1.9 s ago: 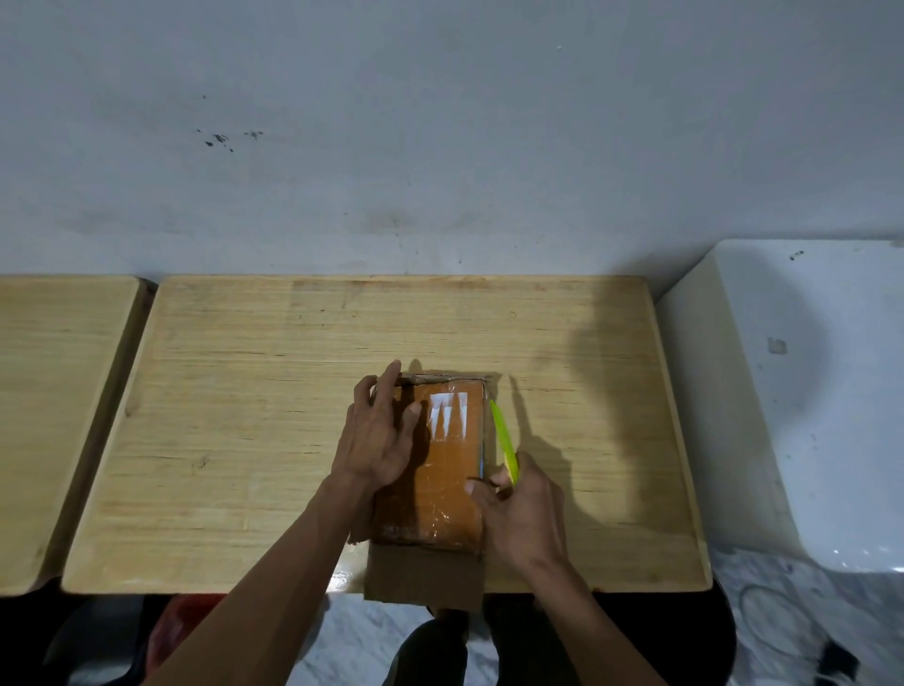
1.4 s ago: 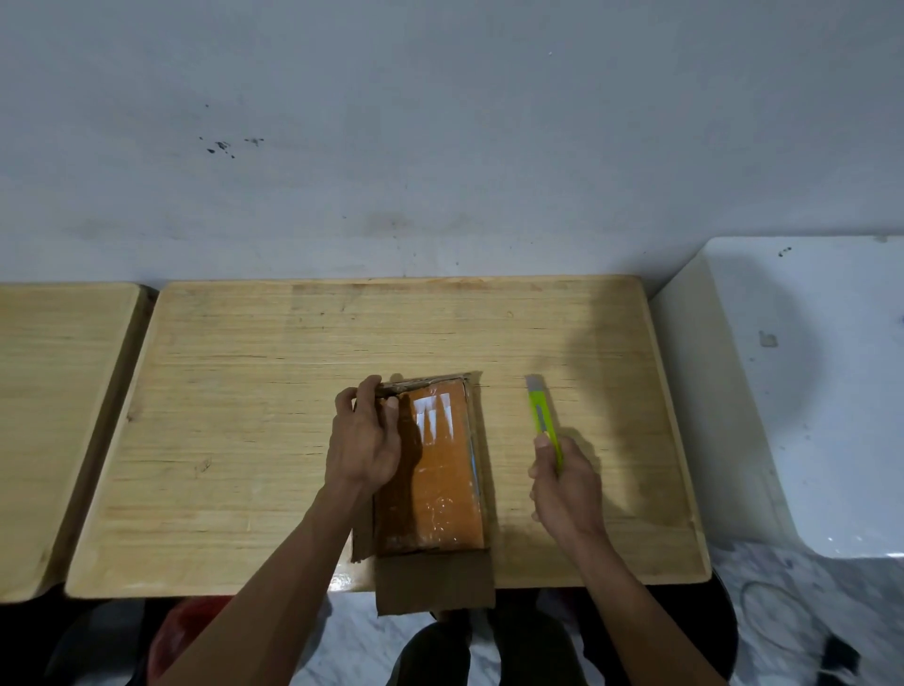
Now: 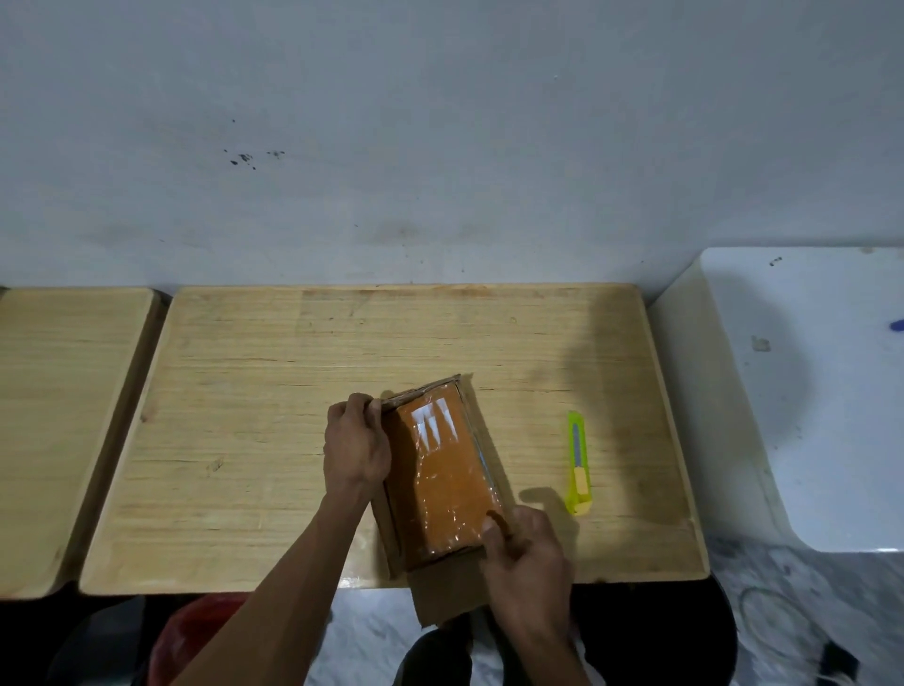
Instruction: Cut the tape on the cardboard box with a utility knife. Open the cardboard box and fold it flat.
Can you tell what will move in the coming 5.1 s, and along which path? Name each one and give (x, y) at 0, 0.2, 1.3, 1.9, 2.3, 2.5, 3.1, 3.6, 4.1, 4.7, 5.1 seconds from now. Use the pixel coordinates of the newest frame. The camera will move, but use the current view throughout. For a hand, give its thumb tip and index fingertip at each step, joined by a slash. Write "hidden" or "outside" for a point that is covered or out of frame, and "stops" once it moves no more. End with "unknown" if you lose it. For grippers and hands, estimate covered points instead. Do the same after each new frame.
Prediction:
taped brown cardboard box: (438, 478) (440, 467) (448, 453) (442, 436) (431, 433) (436, 439) (429, 444) (423, 436) (424, 419) stops
left hand: (372, 401)/(373, 407) (357, 409)/(360, 421) (349, 464)/(348, 464) (370, 377)/(357, 353) (379, 362)/(339, 330) (369, 434)/(377, 367) (386, 471)/(349, 429) (380, 462)/(340, 423) (400, 464)/(361, 419) (394, 464)/(365, 420) (380, 498)/(368, 454)
right hand: (486, 520)/(504, 509) (503, 492)/(520, 482) (525, 411)/(518, 390) (509, 379)/(501, 363) (491, 367)/(505, 385) (506, 383)/(513, 366) (449, 491)/(470, 437) (489, 489)/(510, 451) (454, 471)/(484, 425) (461, 483)/(476, 438) (456, 566)/(459, 501)

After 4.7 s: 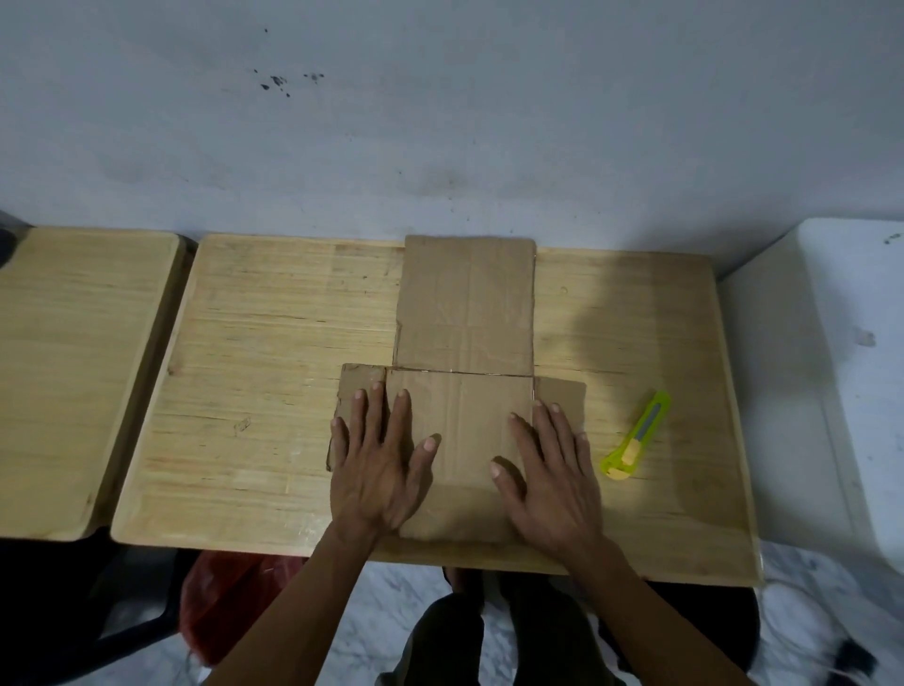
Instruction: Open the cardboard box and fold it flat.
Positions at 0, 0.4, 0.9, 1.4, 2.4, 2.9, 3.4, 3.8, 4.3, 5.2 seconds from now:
taped brown cardboard box: (463, 393) (460, 396) (460, 397) (462, 383) (461, 375) (463, 372) (461, 370) (461, 371) (461, 373) (460, 409)
left hand: (429, 440)/(399, 390) (415, 477)/(401, 426) (408, 428)/(399, 420) (411, 414)/(380, 383) (434, 431)/(373, 389) (440, 433)/(412, 401) (439, 435)/(412, 404) (489, 436)/(409, 384) (493, 439)/(410, 382) (453, 461)/(396, 405)
right hand: (500, 466)/(517, 418) (493, 554)/(497, 485) (482, 539)/(495, 482) (495, 452)/(521, 416) (502, 430)/(556, 389) (503, 440)/(541, 399) (487, 437)/(482, 404) (510, 402)/(510, 374) (521, 331)/(539, 312) (543, 352)/(522, 349)

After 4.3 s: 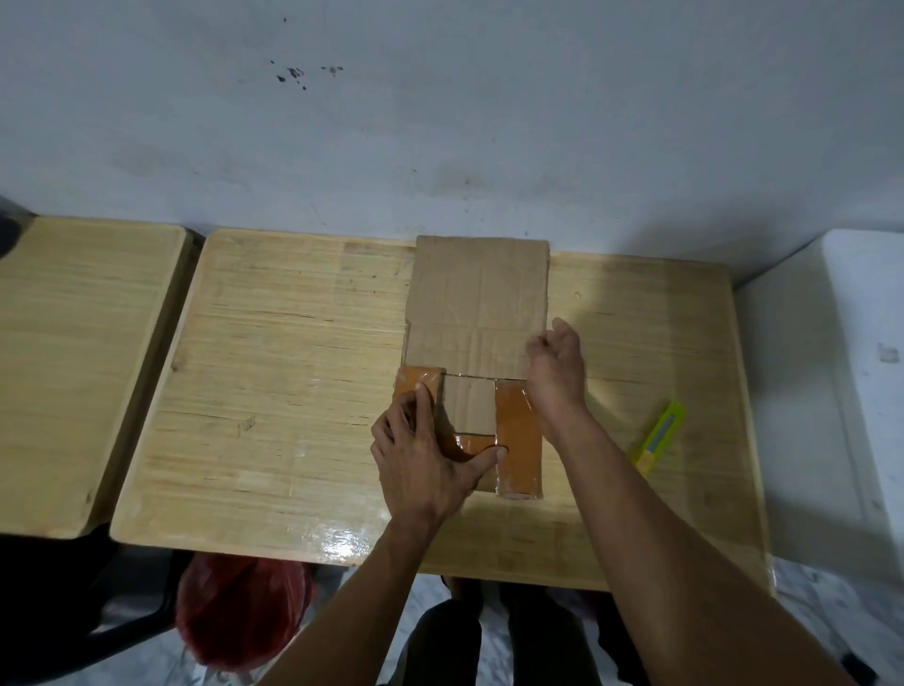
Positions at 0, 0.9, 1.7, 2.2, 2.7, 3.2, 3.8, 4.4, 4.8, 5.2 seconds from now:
taped brown cardboard box: (472, 378) (471, 416) (473, 436) (475, 435) (481, 470) (486, 495) (482, 506) (490, 485) stops
left hand: (504, 446)/(419, 386) (463, 469)/(405, 409) (393, 376)/(385, 351) (420, 396)/(388, 360) (444, 385)/(436, 375) (434, 414)/(436, 413) (437, 421)/(439, 406) (462, 419)/(437, 398) (455, 412)/(449, 400) (455, 420)/(448, 395)
right hand: (535, 337)/(554, 317) (559, 360)/(536, 356) (523, 389)/(527, 377) (515, 392)/(532, 371) (556, 396)/(552, 404) (551, 424)/(540, 431) (535, 441)/(540, 433) (530, 420)/(544, 399) (524, 429)/(525, 407) (525, 433)/(522, 407)

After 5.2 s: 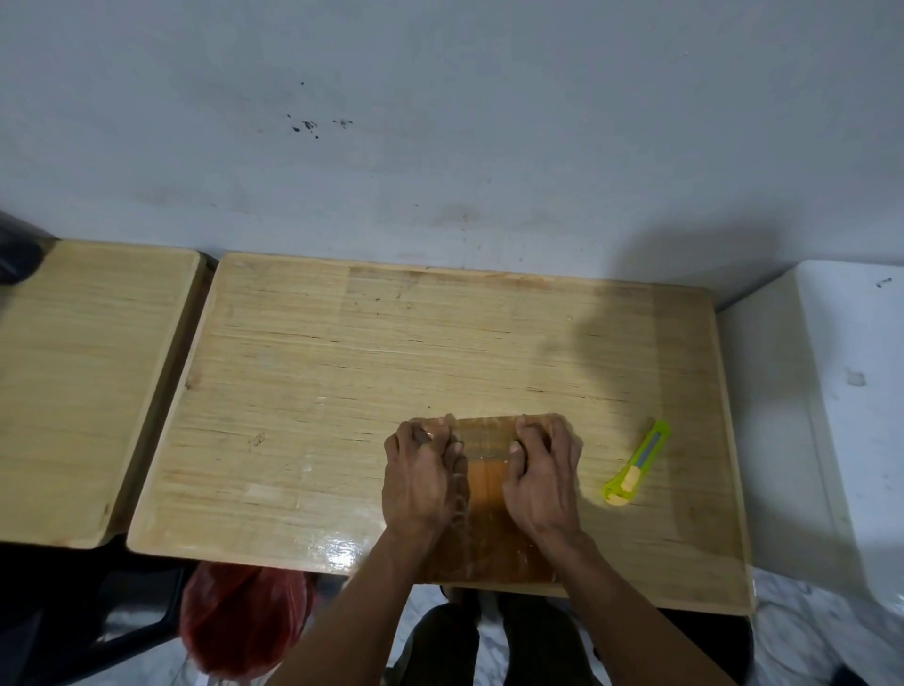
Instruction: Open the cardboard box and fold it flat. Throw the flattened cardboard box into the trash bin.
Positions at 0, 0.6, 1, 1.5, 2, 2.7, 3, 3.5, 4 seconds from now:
taped brown cardboard box: (484, 498) (482, 497) (485, 486) (486, 487) (491, 494) outside outside outside outside
left hand: (452, 438)/(447, 413) (454, 442)/(442, 409) (464, 439)/(450, 394) (462, 442)/(422, 405) (468, 452)/(425, 406) outside/(741, 599) outside outside/(751, 636) outside
right hand: (518, 450)/(516, 425) (517, 448)/(540, 417) (504, 459)/(532, 419) (505, 458)/(547, 421) (510, 462)/(573, 427) outside outside outside outside

